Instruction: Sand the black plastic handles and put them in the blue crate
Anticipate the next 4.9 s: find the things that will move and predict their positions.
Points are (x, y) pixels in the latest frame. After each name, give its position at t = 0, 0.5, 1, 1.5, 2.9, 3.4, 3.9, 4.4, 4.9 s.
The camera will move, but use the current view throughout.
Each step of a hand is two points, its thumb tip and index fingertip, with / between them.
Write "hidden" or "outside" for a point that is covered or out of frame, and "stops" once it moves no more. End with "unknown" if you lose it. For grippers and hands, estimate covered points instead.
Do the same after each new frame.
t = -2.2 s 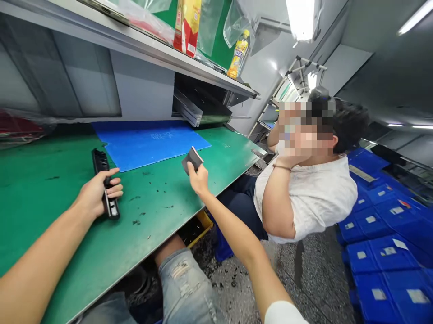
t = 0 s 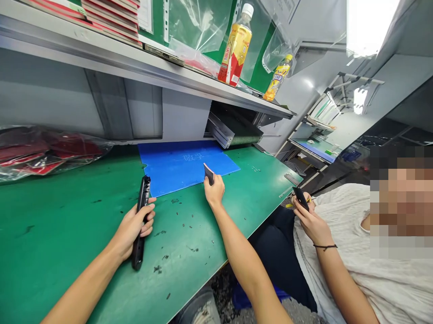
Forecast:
gray and red sanding pad: (209, 174) (205, 175) (205, 177) (209, 174) (213, 173) (210, 175) (212, 173) (200, 177) (201, 177)

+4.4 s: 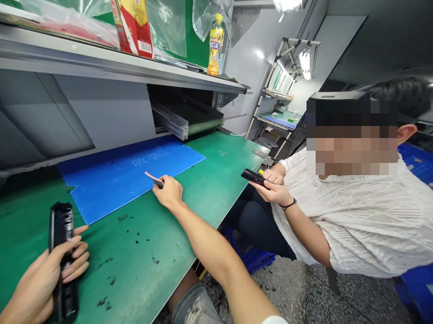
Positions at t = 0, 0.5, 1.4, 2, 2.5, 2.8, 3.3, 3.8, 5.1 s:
gray and red sanding pad: (155, 180) (156, 179) (157, 176) (155, 174) (163, 174) (160, 170) (168, 166) (157, 175) (159, 174)
left hand: (94, 231)/(93, 223) (93, 233)/(92, 224) (88, 237)/(91, 226) (89, 237)/(91, 224) (91, 236)/(92, 223) (88, 235)/(88, 232) (91, 235)/(92, 225) stops
right hand: (154, 183)/(160, 182) (154, 184)/(161, 181) (157, 182)/(162, 180) (160, 178)/(160, 172) (163, 181)/(169, 179) (161, 176)/(167, 174) (166, 174)/(172, 170) (159, 180)/(164, 177) (158, 181)/(165, 177)

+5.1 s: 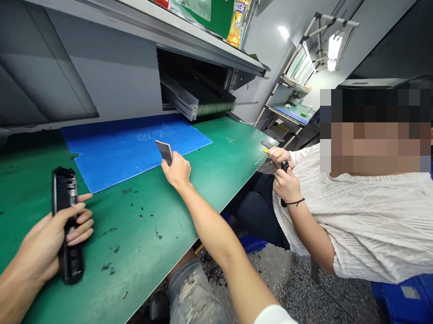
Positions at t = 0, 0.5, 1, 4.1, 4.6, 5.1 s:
gray and red sanding pad: (164, 152) (166, 152) (164, 151) (171, 150) (172, 150) (175, 150)
right hand: (163, 159)/(170, 156) (164, 159)/(171, 157) (164, 159)/(170, 157) (174, 155)/(178, 154) (175, 155)/(180, 153) (177, 154)/(183, 154)

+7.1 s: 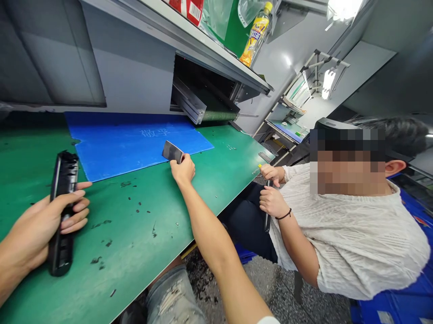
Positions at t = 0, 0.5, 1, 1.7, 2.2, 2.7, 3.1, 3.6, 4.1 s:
gray and red sanding pad: (173, 152) (173, 153) (172, 154) (170, 154) (170, 153) (171, 153) (170, 154) (167, 153) (161, 152)
right hand: (174, 158)/(180, 158) (174, 159)/(180, 158) (172, 161)/(179, 159) (172, 161)/(178, 161) (172, 162)/(178, 161) (172, 161)/(180, 158) (173, 160)/(180, 157) (169, 160)/(174, 157) (164, 160)/(169, 155)

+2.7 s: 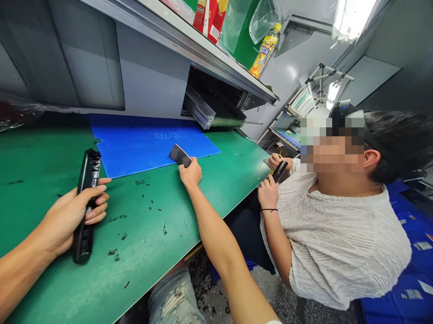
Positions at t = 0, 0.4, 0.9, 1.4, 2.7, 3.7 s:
gray and red sanding pad: (181, 156) (180, 156) (177, 155) (172, 154) hidden (170, 154)
right hand: (182, 163)/(189, 160) (183, 162)/(189, 160) (179, 161)/(184, 159) (175, 161)/(180, 157) unknown

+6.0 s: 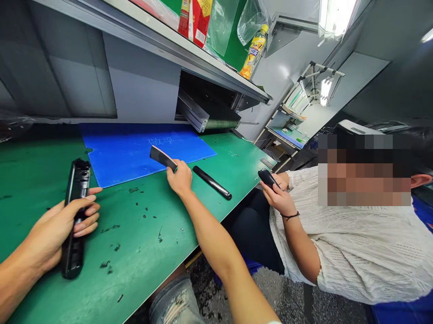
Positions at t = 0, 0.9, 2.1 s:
gray and red sanding pad: (163, 158) (181, 161) (185, 165)
left hand: (105, 198)/(105, 186) (99, 194)/(102, 190) (97, 198)/(97, 189)
right hand: (167, 166)/(171, 162) (182, 168)/(188, 166) (174, 174)/(182, 171)

